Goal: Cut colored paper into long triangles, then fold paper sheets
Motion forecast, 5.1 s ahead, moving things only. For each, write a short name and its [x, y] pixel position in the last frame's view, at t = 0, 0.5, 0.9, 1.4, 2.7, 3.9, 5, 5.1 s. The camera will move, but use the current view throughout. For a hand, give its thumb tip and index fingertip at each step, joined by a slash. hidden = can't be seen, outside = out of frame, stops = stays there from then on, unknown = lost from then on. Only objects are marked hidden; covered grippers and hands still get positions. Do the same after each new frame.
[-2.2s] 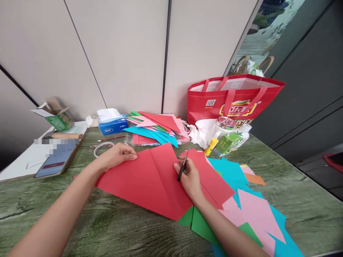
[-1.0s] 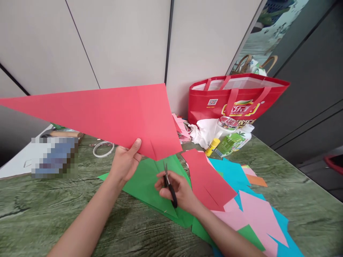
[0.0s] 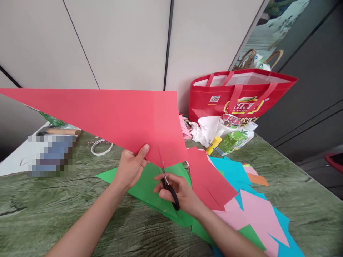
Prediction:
red paper sheet with a long triangular point: [128, 119] [127, 118] [125, 120] [136, 134] [132, 131] [137, 134] stops
black-handled scissors: [167, 184] [166, 184] [167, 184] [174, 180] [165, 188] [167, 185] stops
left hand: [152, 146]/[150, 136] [153, 145]/[151, 137] [151, 145]/[150, 137] [152, 146]/[148, 138] [155, 151]/[154, 145] [160, 155]/[159, 149] stops
right hand: [159, 194]/[156, 181] [158, 195]/[155, 183] [158, 194]/[155, 182] [162, 184]/[167, 175] [156, 203]/[154, 186] [158, 198]/[155, 185] [157, 192]/[156, 188] [156, 192]/[156, 189]

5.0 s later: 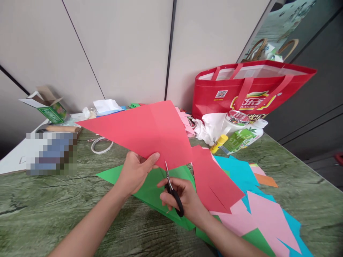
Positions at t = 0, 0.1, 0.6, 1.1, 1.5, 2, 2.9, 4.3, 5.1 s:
red paper sheet with a long triangular point: [137, 132] [137, 132] [138, 132] [144, 135] [144, 134] [143, 134] [139, 126] [137, 126] [142, 129]
left hand: [162, 155]/[159, 147] [162, 154]/[159, 148] [163, 155]/[160, 148] [165, 158]/[165, 151] [165, 159]/[164, 154] [166, 159]/[165, 154] [161, 154]/[158, 142] [161, 154]/[161, 147] [164, 157]/[162, 147]
right hand: [159, 195]/[158, 190] [159, 194]/[158, 190] [159, 193]/[159, 189] [158, 202]/[162, 185] [160, 197]/[164, 188] [160, 194]/[165, 190] [160, 196]/[168, 189] [161, 192]/[164, 186] [161, 192]/[166, 191]

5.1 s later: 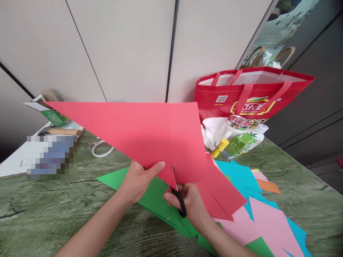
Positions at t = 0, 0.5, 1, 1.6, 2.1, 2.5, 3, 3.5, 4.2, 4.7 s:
red paper sheet with a long triangular point: [144, 133] [143, 133] [139, 135] [136, 132] [139, 135] [139, 135] [138, 135] [141, 137] [139, 137] [133, 134]
left hand: [166, 162]/[164, 151] [165, 162]/[162, 150] [160, 157]/[157, 146] [158, 156]/[152, 147] [159, 158]/[156, 151] [161, 158]/[157, 153] [160, 159]/[157, 152] [161, 160]/[158, 155] [161, 161]/[158, 152] [155, 154]/[151, 147]
right hand: [162, 197]/[167, 196] [162, 194]/[168, 200] [163, 195]/[166, 194] [166, 195]/[164, 185] [165, 194]/[165, 183] [165, 194]/[167, 187] [164, 193]/[169, 192] [163, 196]/[169, 194] [163, 194]/[173, 200] [164, 200]/[165, 188]

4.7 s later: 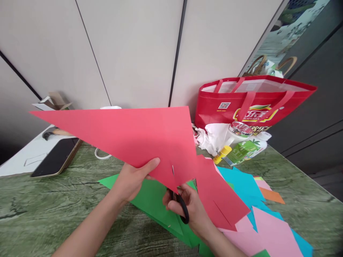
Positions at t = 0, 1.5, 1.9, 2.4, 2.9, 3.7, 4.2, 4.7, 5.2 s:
red paper sheet with a long triangular point: [138, 138] [155, 147] [153, 146] [154, 147] [153, 148] [157, 151] [160, 149] [158, 155] [159, 155]
black-handled scissors: [177, 196] [186, 193] [185, 192] [186, 192] [186, 193] [188, 192] [190, 191] stops
left hand: [159, 159]/[155, 152] [167, 163]/[163, 155] [168, 165]/[163, 154] [168, 166]/[164, 155] [168, 166]/[164, 155] [171, 168]/[167, 156] [171, 168]/[166, 157] [166, 164]/[163, 152] [168, 163]/[163, 154]
right hand: [167, 206]/[168, 194] [170, 198]/[170, 183] [170, 196]/[171, 183] [170, 197]/[173, 187] [170, 196]/[173, 188] [171, 193]/[176, 180] [173, 191]/[176, 182] [173, 193]/[176, 176] [173, 191]/[178, 181]

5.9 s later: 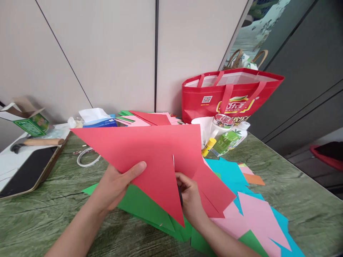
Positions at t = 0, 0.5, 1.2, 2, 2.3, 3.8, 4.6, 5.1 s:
red paper sheet with a long triangular point: [146, 154] [147, 161] [148, 161] [149, 163] [152, 167] [154, 174] [154, 175] [157, 178]
black-handled scissors: [178, 189] [181, 190] [181, 187] [181, 185] [183, 186] [186, 184] stops
left hand: [146, 162]/[145, 152] [150, 167]/[146, 157] [150, 168]/[147, 159] [151, 168]/[148, 160] [154, 172]/[152, 163] [147, 168]/[146, 157] [148, 169]/[146, 157] [147, 172]/[148, 160]
right hand: [162, 188]/[164, 179] [162, 188]/[167, 175] [163, 188]/[169, 177] [163, 187]/[169, 175] [165, 184]/[170, 171] [167, 182]/[172, 171] [168, 181]/[173, 172] [170, 179]/[176, 169]

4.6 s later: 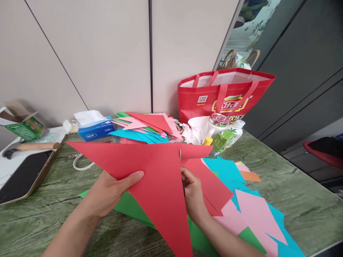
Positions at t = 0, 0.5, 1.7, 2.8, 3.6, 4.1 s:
red paper sheet with a long triangular point: [151, 176] [154, 179] [139, 158] [148, 122] stops
black-handled scissors: [183, 184] [185, 184] [181, 172] [181, 172] [181, 166] [211, 163]
rectangular red paper strip: hidden [198, 155] [176, 157] [167, 163] [166, 162] [196, 173]
left hand: [145, 171]/[142, 158] [144, 174]/[144, 162] [129, 149]/[126, 147] [43, 168]/[17, 166] [95, 178]/[94, 168] [113, 218]/[123, 202]
right hand: [165, 182]/[170, 173] [167, 180]/[173, 170] [172, 172]/[175, 165] [176, 168]/[181, 161] [174, 162]/[178, 156] [198, 165]/[199, 155]

